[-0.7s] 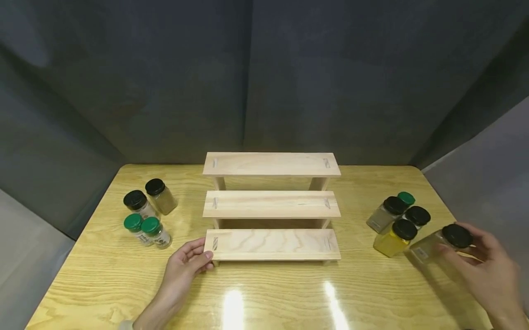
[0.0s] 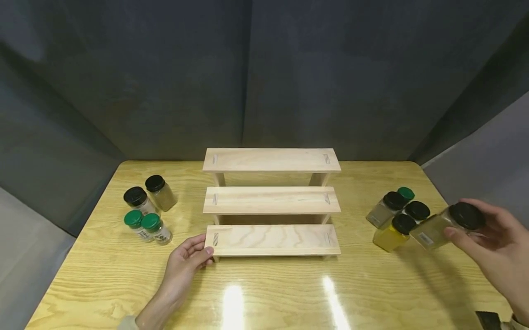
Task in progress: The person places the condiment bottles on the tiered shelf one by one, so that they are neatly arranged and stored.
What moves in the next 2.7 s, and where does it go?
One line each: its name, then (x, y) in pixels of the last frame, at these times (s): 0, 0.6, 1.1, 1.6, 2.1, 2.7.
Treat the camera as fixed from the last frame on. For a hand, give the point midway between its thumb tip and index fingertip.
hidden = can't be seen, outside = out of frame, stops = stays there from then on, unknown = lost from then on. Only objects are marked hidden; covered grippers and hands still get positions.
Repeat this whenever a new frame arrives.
black-lidded jar of tan spice: (446, 225) (419, 206) (380, 192) (344, 184) (311, 166) (270, 143)
right hand: (457, 211) (431, 192) (390, 179) (354, 171) (321, 153) (278, 131)

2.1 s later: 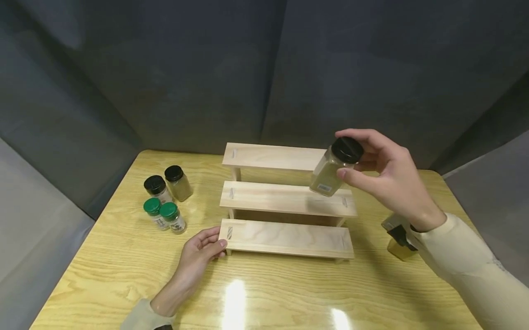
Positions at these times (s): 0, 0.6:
black-lidded jar of tan spice: (336, 167) (296, 141)
right hand: (344, 155) (302, 130)

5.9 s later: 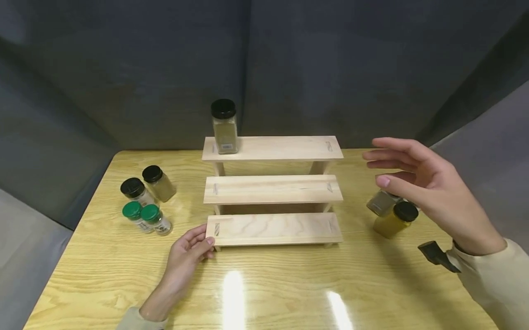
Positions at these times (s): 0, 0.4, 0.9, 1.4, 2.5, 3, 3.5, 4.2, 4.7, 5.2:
black-lidded jar of yellow spice: (395, 220) (395, 220) (395, 220) (395, 220) (395, 220) (395, 220) (396, 218) (400, 217) (399, 205) (388, 191)
right hand: (379, 162) (404, 172) (414, 185) (416, 197) (410, 208) (407, 210) (406, 211) (410, 207) (410, 194) (398, 179)

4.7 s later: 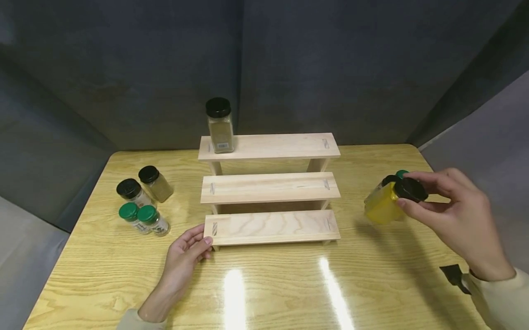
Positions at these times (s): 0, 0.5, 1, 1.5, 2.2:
black-lidded jar of yellow spice: (394, 202) (383, 188) (359, 172) (329, 147) (292, 128)
right hand: (407, 190) (394, 176) (370, 156) (339, 133) (300, 113)

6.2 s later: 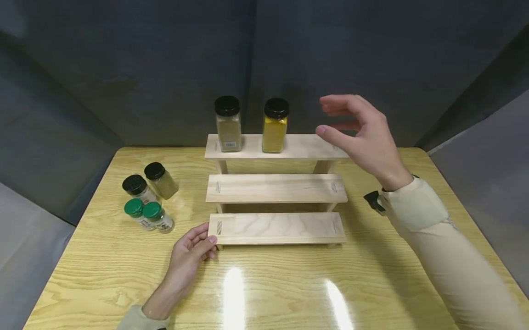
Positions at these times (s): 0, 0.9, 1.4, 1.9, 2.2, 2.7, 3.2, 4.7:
right hand: (325, 117) (385, 141) (409, 157) (421, 169) (424, 177) (430, 182) (430, 190) (430, 197)

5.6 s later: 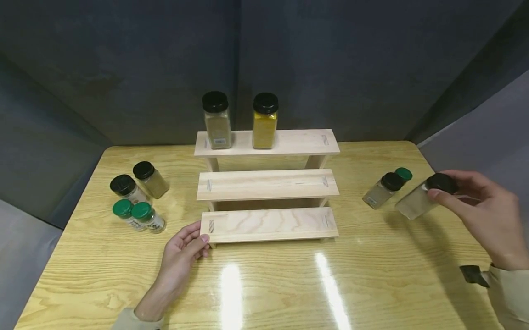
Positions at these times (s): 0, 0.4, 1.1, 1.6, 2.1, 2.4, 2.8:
black-lidded jar of whitish powder: (425, 196) (418, 186) (395, 165) (378, 153) (364, 140) (354, 135) (342, 126)
right hand: (438, 181) (432, 171) (409, 151) (389, 138) (374, 125) (364, 119) (351, 110)

